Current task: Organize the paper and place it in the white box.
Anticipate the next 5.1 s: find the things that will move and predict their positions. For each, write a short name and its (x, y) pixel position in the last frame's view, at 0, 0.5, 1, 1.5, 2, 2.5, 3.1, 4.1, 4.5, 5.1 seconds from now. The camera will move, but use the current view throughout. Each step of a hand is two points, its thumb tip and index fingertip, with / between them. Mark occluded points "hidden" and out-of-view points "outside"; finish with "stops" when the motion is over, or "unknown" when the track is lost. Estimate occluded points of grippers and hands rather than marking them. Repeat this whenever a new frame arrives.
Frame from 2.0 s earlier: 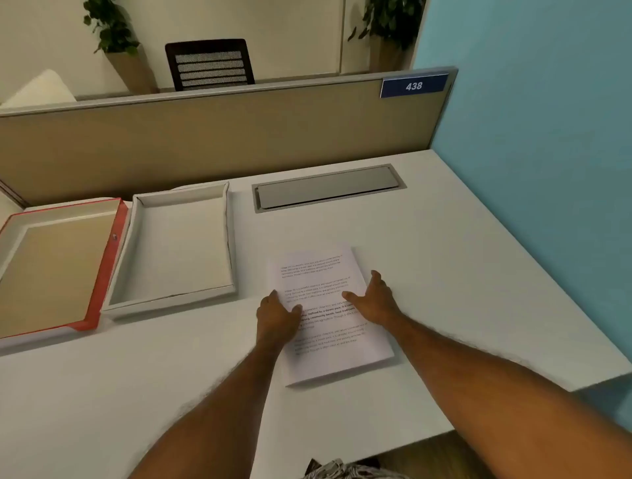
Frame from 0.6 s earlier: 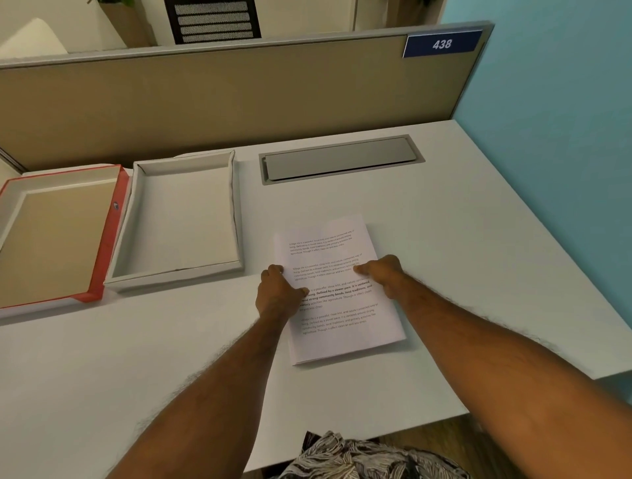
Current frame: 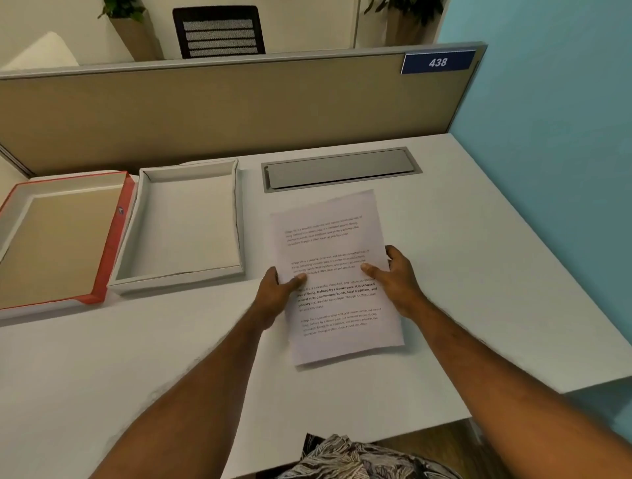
stack of printed paper: (335, 277) (339, 242) (338, 256) (337, 253) (334, 243) (324, 239) (290, 218) (181, 212) (180, 212) (183, 219)
left hand: (307, 277)/(295, 271) (302, 245)/(289, 230) (272, 184)/(283, 206) (277, 205)/(271, 195) (293, 240)/(285, 223) (287, 254)/(279, 244) (249, 224)/(244, 227) (142, 215)/(140, 222) (147, 213)/(142, 221) (159, 223)/(152, 227)
right hand: (362, 266)/(368, 254) (370, 240)/(378, 223) (397, 176)/(388, 200) (395, 198)/(383, 199) (365, 235)/(375, 220) (355, 246)/(360, 232) (324, 214)/(330, 215) (209, 201)/(218, 204) (205, 203)/(215, 205) (205, 222)/(213, 217)

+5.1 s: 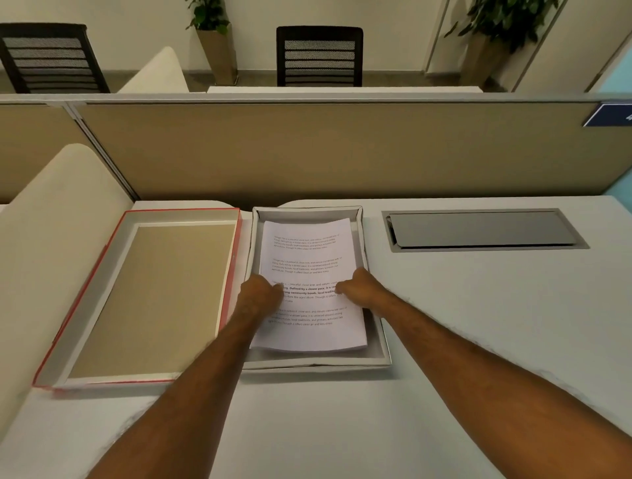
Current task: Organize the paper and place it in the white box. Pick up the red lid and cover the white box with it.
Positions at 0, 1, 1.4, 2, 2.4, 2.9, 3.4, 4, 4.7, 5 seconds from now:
stack of printed paper: (308, 281) (301, 297) stops
red box lid: (153, 294) (153, 294) (153, 294) (163, 292) (159, 290) (111, 259) (175, 184) (242, 224) (294, 243) (300, 241)
left hand: (282, 284)/(270, 284) (234, 341)/(201, 316) (192, 358)/(147, 339) (108, 365)/(30, 384) (96, 366)/(25, 363) (48, 322)/outside (172, 304)/(41, 263) (149, 302)/(157, 293) (225, 300)/(207, 291) (227, 278)/(212, 269)
right hand: (336, 290)/(339, 280) (271, 355)/(293, 314) (227, 384)/(252, 333) (162, 387)/(207, 345) (181, 372)/(208, 341) (162, 351)/(208, 318) (66, 213)/(146, 195) (244, 242)/(257, 221) (364, 257)/(371, 243) (376, 251)/(368, 244)

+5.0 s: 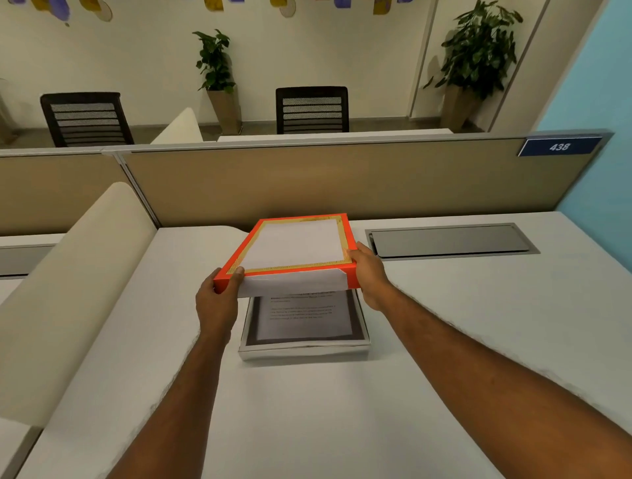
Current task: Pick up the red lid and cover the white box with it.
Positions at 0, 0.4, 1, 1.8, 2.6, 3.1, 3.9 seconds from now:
red box lid: (293, 246) (300, 267) (303, 279) stops
left hand: (238, 270)/(226, 267) (239, 313)/(237, 306) (249, 339)/(240, 327) (282, 296)/(271, 279) (293, 267)/(278, 251) (292, 308)/(281, 285) (300, 321)/(283, 292)
right hand: (350, 248)/(345, 244) (354, 285)/(354, 273) (357, 314)/(359, 301) (336, 314)/(337, 286) (319, 254)/(330, 237) (321, 307)/(328, 280) (333, 323)/(341, 292)

